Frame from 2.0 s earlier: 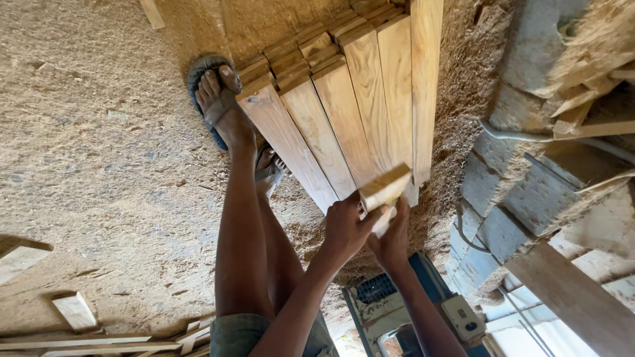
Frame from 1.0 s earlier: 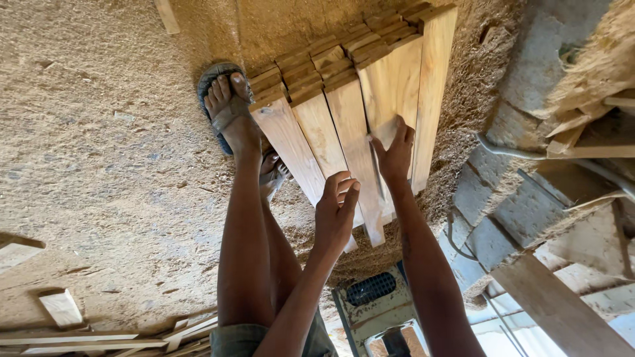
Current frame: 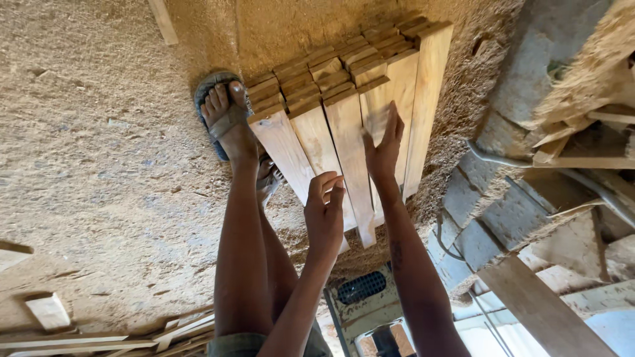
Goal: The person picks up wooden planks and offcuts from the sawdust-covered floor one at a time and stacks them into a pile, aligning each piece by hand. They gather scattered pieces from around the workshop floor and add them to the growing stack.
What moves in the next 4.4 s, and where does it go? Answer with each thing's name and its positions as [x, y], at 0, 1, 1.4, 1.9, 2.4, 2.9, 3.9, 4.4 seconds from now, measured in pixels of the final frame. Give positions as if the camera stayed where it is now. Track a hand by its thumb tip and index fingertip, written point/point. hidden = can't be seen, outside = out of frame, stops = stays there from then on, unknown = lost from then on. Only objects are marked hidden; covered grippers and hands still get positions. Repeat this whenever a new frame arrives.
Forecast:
left hand: [340, 184]/[335, 176] [310, 184]/[279, 144] [270, 149]/[262, 115] [274, 150]/[266, 109] [280, 153]/[271, 121] [280, 150]/[273, 122] [275, 128]/[268, 116] [269, 111]/[263, 102]
right hand: [363, 128]/[394, 99] [363, 100]/[394, 78] [355, 97]/[393, 80] [354, 102]/[390, 85] [355, 102]/[394, 85] [355, 103]/[393, 84] [364, 108]/[403, 92] [363, 109]/[403, 92]

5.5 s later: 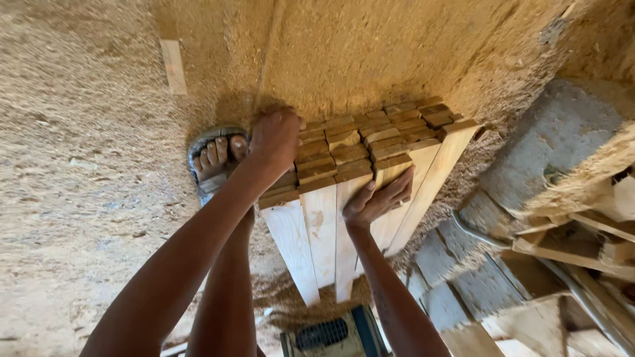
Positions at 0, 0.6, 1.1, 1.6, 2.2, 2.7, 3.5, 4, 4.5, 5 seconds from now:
left hand: [298, 140]/[297, 132] [302, 164]/[297, 135] [312, 199]/[309, 138] [336, 201]/[339, 153] [338, 192]/[337, 149] [369, 183]/[359, 132] [378, 183]/[365, 136] [378, 183]/[364, 138] [378, 179]/[364, 137] [385, 178]/[365, 136]
right hand: [374, 181]/[414, 167] [371, 182]/[412, 169] [369, 185]/[409, 171] [365, 185]/[405, 171] stops

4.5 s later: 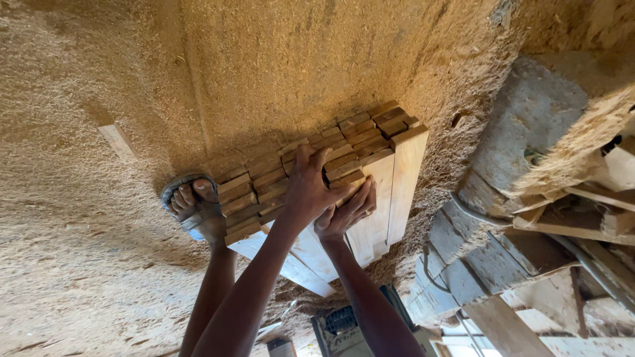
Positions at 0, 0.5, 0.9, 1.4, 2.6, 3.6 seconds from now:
left hand: [347, 187]/[327, 148] [354, 186]/[329, 148] [360, 186]/[334, 150] [368, 181]/[347, 145] [374, 175]/[367, 153] [404, 154]/[386, 119]
right hand: [332, 203]/[369, 180] [333, 202]/[371, 179] [336, 203]/[375, 180] [327, 194]/[372, 183] [337, 199]/[367, 195] [322, 204]/[347, 195]

